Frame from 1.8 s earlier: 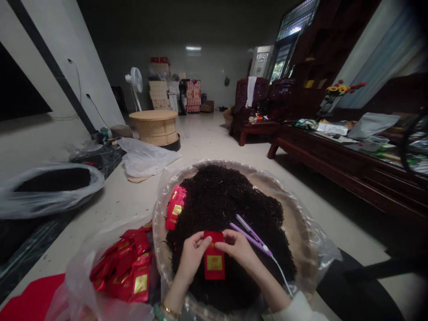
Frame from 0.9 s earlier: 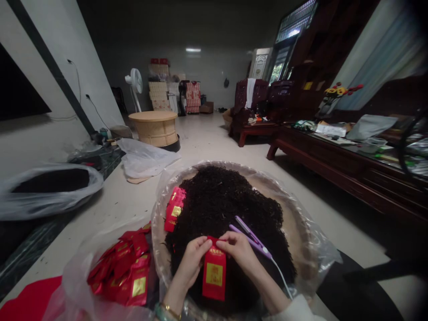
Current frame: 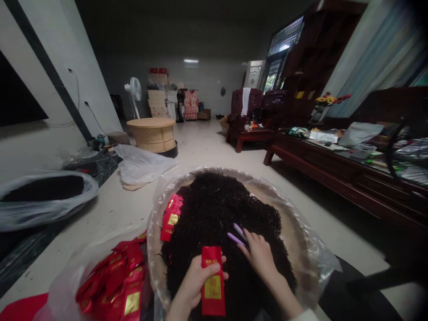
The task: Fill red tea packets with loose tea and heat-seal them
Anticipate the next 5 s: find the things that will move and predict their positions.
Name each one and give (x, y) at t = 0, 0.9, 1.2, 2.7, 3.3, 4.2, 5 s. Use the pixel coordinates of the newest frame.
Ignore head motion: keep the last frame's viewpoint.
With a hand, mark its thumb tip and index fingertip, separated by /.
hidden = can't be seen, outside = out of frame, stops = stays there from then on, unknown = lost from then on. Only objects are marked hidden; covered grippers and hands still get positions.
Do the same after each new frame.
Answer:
red tea packet with gold label: (213, 282) (214, 286) (216, 284) (215, 282) (216, 283) (215, 282) (215, 302)
purple heat sealer: (241, 239) (220, 255) (221, 254) (225, 254) (224, 251) (227, 244) (249, 253)
left hand: (221, 263)/(220, 255) (229, 272)/(225, 262) (219, 254)/(219, 247) (213, 247)/(218, 243) (202, 246)/(228, 266) (201, 248)/(225, 263) (216, 259)/(214, 271)
right hand: (241, 242)/(241, 229) (222, 259)/(214, 252) (222, 255)/(216, 250) (221, 252)/(218, 254) (221, 249)/(217, 248) (227, 245)/(222, 239) (218, 261)/(223, 281)

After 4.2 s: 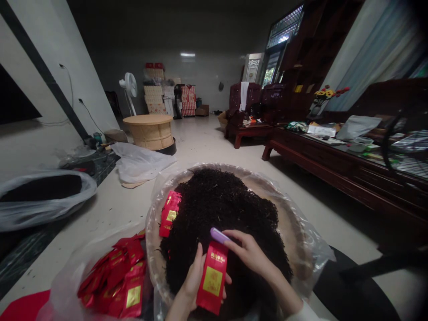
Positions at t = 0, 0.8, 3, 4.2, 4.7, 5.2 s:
red tea packet with gold label: (213, 276) (213, 294) (113, 292) stops
purple heat sealer: (224, 239) (246, 247) (238, 241) (259, 242) stops
red tea packet with gold label: (170, 218) (170, 218) hidden (201, 245) (205, 260) (206, 264)
left hand: (199, 243)/(223, 257) (213, 253)/(212, 265) unknown
right hand: (224, 240)/(220, 234) (215, 255)/(220, 274) (243, 248)/(242, 230) (216, 246)/(212, 244) (222, 249)/(219, 229) (224, 248)/(221, 235)

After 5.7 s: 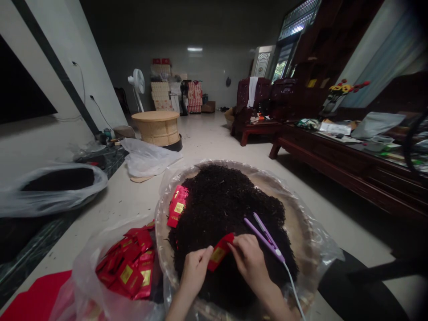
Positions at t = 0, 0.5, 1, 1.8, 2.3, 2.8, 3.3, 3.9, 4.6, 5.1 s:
red tea packet with gold label: (219, 252) (215, 257) (215, 269) (204, 265) (177, 246) (180, 240) (184, 241) (196, 246) (209, 240) (204, 227)
left hand: (212, 247)/(218, 258) (214, 252)/(219, 255) (215, 255)/(220, 262) (204, 250)/(211, 239) (171, 236)/(182, 229) (172, 237)/(166, 222) (188, 239)/(184, 238) (193, 240)/(201, 233) (208, 233)/(209, 216) (206, 226)/(202, 210)
right hand: (232, 244)/(228, 248) (226, 260)/(214, 259) (215, 270)/(216, 283) (215, 241)/(216, 249) (187, 261)/(187, 229) (200, 258)/(198, 246) (213, 234)/(210, 228) (235, 214)/(227, 214) (230, 206)/(223, 208) (209, 217)/(205, 214)

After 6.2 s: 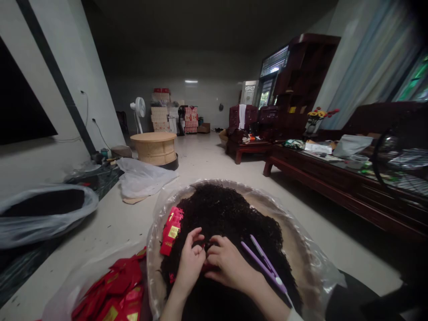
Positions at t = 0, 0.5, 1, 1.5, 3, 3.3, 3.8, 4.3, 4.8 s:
red tea packet with gold label: (205, 262) (206, 269) (209, 267) (208, 271) (178, 271) (183, 269) (209, 265) (216, 257) (210, 256)
left hand: (204, 251)/(201, 230) (206, 257)/(203, 236) (207, 261)/(208, 250) (205, 267)/(210, 256) (183, 270)/(178, 248) (189, 269)/(180, 247) (215, 276)/(205, 244) (221, 268)/(208, 232) (216, 262)/(200, 230)
right hand: (206, 275)/(205, 270) (206, 266)/(206, 275) (207, 261)/(218, 280) (207, 274)/(209, 284) (199, 290)/(199, 271) (210, 262)/(209, 262) (243, 226)/(234, 229) (241, 218)/(220, 222) (224, 234)/(216, 228)

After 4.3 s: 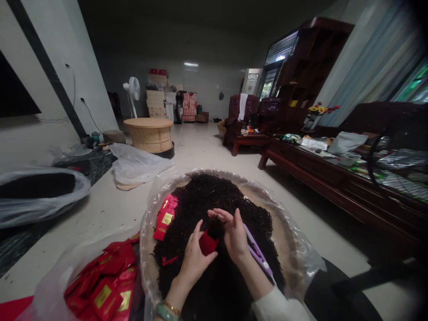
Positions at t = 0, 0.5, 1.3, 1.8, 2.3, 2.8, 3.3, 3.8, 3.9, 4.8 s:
red tea packet with gold label: (209, 243) (202, 242) (203, 244) (198, 242) (180, 240) (182, 244) (203, 245) (206, 240) (205, 242) (201, 249)
left hand: (213, 253)/(202, 220) (208, 248)/(194, 218) (207, 247)/(196, 220) (205, 248)/(188, 217) (185, 236)/(163, 220) (189, 241)/(170, 221) (208, 250)/(195, 218) (211, 248)/(196, 217) (210, 249)/(194, 217) (206, 248)/(205, 229)
right hand: (237, 208)/(214, 211) (218, 223)/(210, 217) (217, 238)/(211, 248) (216, 231)/(207, 225) (188, 287)/(188, 247) (208, 239)/(208, 240) (238, 211)/(227, 213) (221, 213)/(221, 210) (225, 212)/(225, 209) (203, 240)/(205, 248)

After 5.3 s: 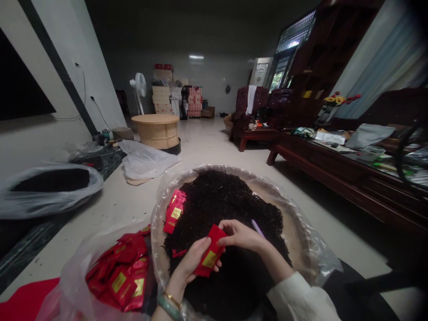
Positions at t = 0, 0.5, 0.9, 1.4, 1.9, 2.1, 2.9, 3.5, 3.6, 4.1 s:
red tea packet with gold label: (211, 251) (212, 248) (210, 249) (210, 255) (210, 254) (211, 258) (214, 255) (216, 258) (217, 258) (213, 261)
left hand: (212, 236)/(220, 243) (208, 237)/(218, 241) (203, 233)/(218, 242) (204, 231)/(224, 246) (204, 234)/(219, 244) (204, 232)/(224, 248) (205, 230)/(224, 241) (224, 258)/(225, 245) (224, 258)/(225, 247) (211, 237)/(224, 250)
right hand: (216, 244)/(219, 238) (216, 228)/(217, 228) (223, 223)/(221, 221) (219, 239)/(221, 239) (218, 242)/(215, 236) (212, 242)/(219, 253) (214, 240)/(217, 242) (214, 237)/(225, 246) (214, 237)/(223, 245) (223, 243)/(218, 250)

